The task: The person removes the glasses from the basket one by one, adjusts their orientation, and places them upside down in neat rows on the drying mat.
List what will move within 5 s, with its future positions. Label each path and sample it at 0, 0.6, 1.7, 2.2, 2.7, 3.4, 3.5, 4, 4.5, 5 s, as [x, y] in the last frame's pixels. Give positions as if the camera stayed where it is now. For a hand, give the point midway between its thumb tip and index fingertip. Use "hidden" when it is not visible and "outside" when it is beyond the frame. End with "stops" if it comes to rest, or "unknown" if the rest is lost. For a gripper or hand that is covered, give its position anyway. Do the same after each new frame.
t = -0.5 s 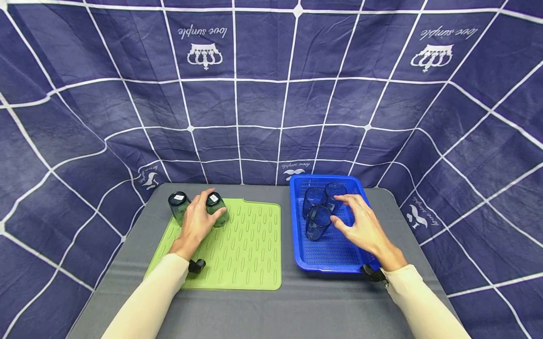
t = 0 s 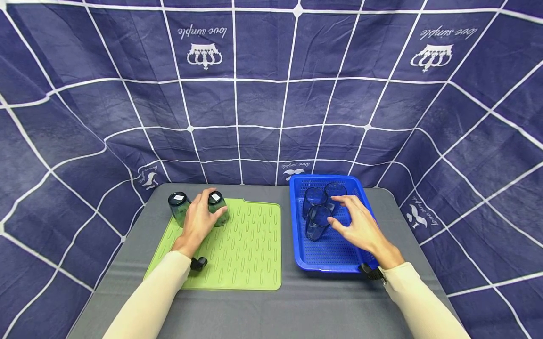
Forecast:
dark tinted drinking glass: [317, 222] [317, 222] [318, 223] [317, 223] [318, 223] [321, 218] [321, 217] [320, 210] [317, 209] [310, 209]
left hand: [215, 199] [214, 199] [214, 199] [214, 200] [214, 199] [214, 198] [214, 197] [215, 193] [224, 193] [235, 200]
right hand: [329, 210] [325, 214] [317, 220] [316, 220] [315, 221] [319, 216] [319, 214] [320, 208] stops

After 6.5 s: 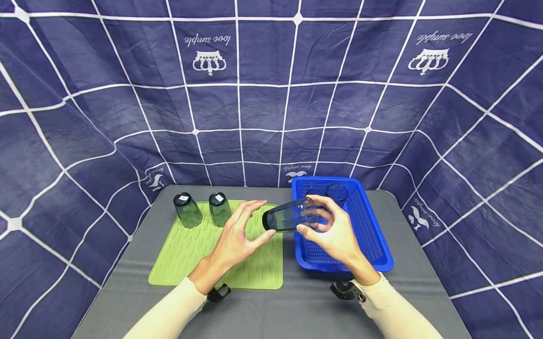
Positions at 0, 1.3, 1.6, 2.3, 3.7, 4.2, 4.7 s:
dark tinted drinking glass: [290, 216] [279, 221] [278, 221] [276, 221] [272, 221] [270, 223] [267, 224]
right hand: [301, 214] [292, 220] [291, 220] [291, 220] [287, 220] [287, 222] [291, 222]

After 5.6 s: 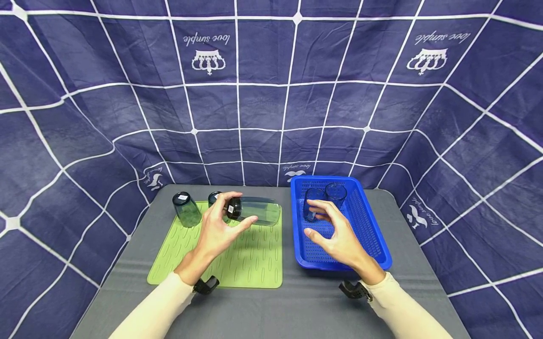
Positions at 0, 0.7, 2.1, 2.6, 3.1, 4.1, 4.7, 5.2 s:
left hand: [243, 208] [244, 203] [246, 198] [247, 198] [251, 199] [255, 199] stops
right hand: [304, 218] [308, 217] [316, 209] [318, 207] unknown

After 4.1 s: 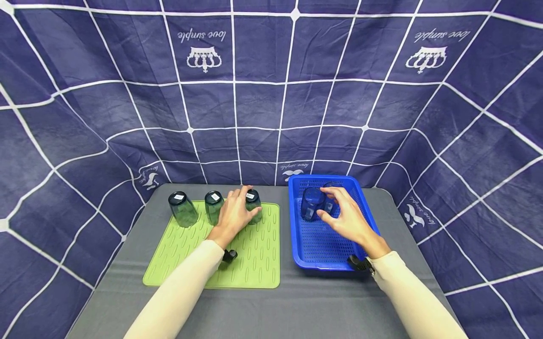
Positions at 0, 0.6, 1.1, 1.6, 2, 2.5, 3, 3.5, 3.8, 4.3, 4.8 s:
left hand: [253, 199] [253, 197] [253, 197] [252, 198] [252, 198] [252, 198] [252, 198] [251, 201] [251, 204] [254, 211] [253, 216]
right hand: [318, 202] [317, 199] [314, 196] [308, 196] [306, 199] [306, 201] [307, 202] [308, 202] [309, 202] [309, 201] [304, 207]

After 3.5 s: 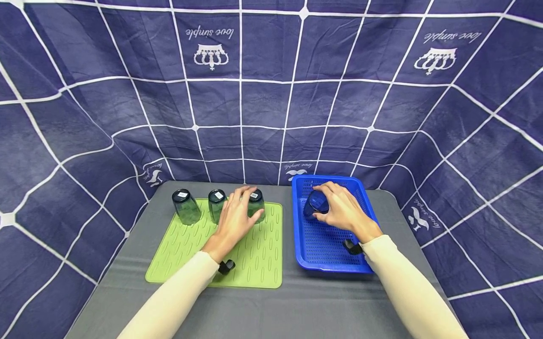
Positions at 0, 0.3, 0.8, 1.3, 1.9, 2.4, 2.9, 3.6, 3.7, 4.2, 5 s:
dark tinted drinking glass: [316, 204] [317, 203] [316, 202] [309, 208] [297, 210] [286, 213] [278, 215] [270, 220] [268, 220] [266, 222] [262, 222]
left hand: [255, 200] [255, 203] [258, 210] [257, 215] [260, 215] [261, 216] [261, 218] [259, 222] [258, 222] [250, 219] [246, 217]
right hand: [312, 203] [313, 202] [314, 201] [309, 207] [299, 210] [291, 214] [287, 215] [282, 220] [281, 219] [279, 223] [272, 230]

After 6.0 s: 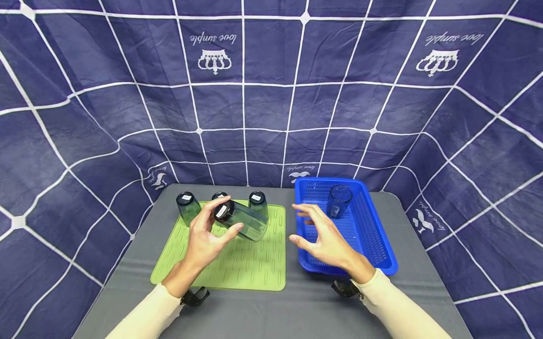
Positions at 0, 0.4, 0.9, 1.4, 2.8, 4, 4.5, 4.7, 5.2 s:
dark tinted drinking glass: [240, 219] [228, 217] [216, 215] [206, 217] [186, 224] [178, 231] stops
left hand: [229, 213] [218, 211] [205, 209] [196, 209] [177, 213] [173, 222] stops
right hand: [289, 224] [303, 218] [316, 213] [321, 210] [336, 201] [346, 195] [348, 192] stops

